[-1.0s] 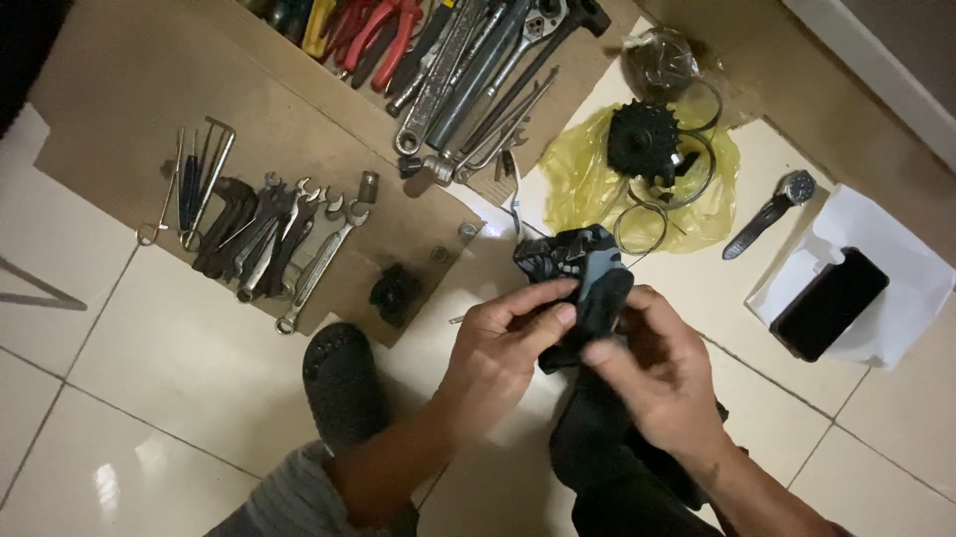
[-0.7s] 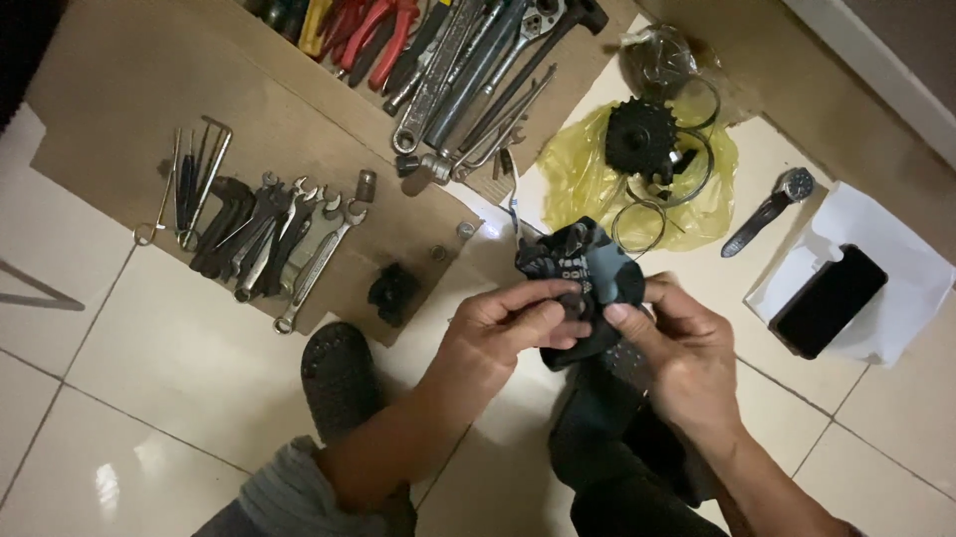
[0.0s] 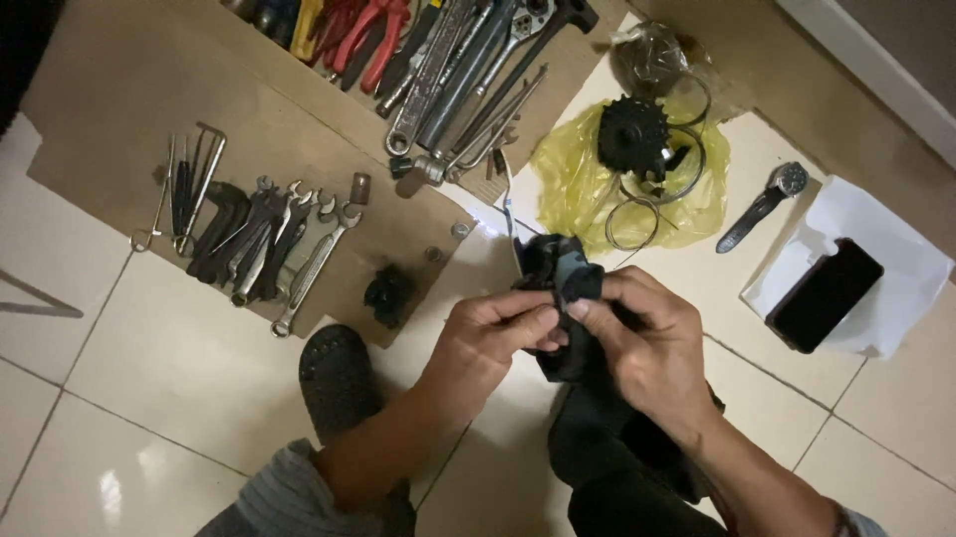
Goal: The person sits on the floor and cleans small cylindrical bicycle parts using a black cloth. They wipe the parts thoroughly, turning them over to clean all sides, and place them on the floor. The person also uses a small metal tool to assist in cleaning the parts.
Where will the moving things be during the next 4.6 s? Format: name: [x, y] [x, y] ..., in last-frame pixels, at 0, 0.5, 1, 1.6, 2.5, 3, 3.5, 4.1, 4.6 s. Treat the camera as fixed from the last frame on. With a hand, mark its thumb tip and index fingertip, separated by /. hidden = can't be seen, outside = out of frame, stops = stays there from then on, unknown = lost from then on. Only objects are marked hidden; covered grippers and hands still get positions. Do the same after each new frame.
black cloth with grey-blue print: [568, 291] [564, 289] [555, 273] [567, 265] [557, 283] [567, 286] [555, 295] [563, 294] [574, 300]
left hand: [557, 311]/[562, 302] [545, 293]/[560, 278] [543, 281]/[552, 277] [530, 276]/[546, 263] [555, 316]/[553, 290] [540, 292]/[543, 273] [558, 318]/[536, 292] [554, 307]/[533, 278] [561, 315]/[536, 278]
right hand: [575, 305]/[573, 302] [562, 312]/[575, 312] [559, 291]/[568, 293] [589, 278]/[589, 269] [568, 299]/[569, 300] [592, 281]/[594, 269] [560, 296]/[566, 300] [590, 297]/[592, 292] [594, 288]/[597, 267]

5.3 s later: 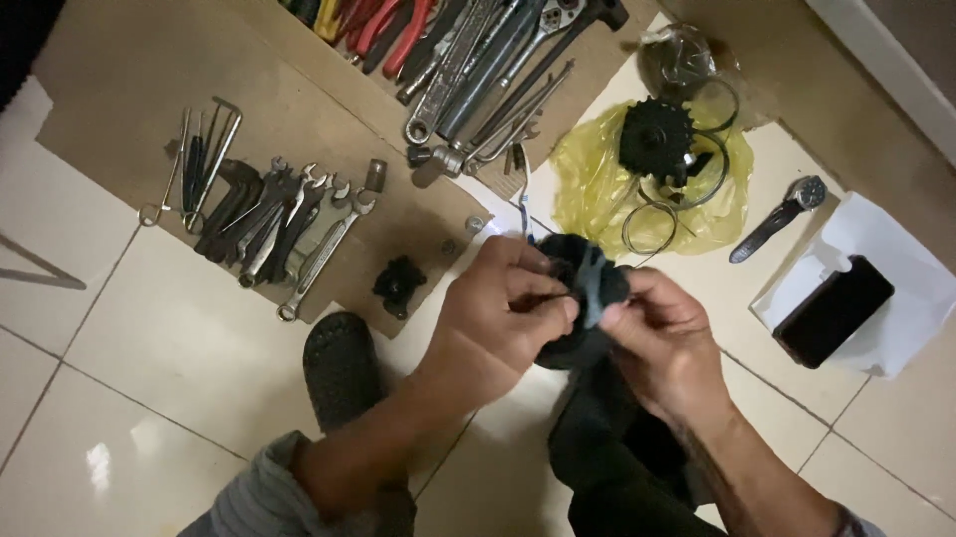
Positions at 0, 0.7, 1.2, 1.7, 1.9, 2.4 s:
small cylindrical metal bicycle part: hidden [567, 297] [582, 304] [585, 299] [583, 299] [620, 284]
left hand: [570, 298]/[545, 266] [564, 299]/[542, 270] [576, 304]/[557, 271] [569, 297]/[555, 270] [578, 300]/[561, 271] [562, 375]/[564, 311]
right hand: [598, 310]/[600, 291] [597, 299]/[604, 268] [580, 323]/[578, 281] [592, 312]/[577, 279] [594, 310]/[574, 278] [631, 288]/[617, 271]

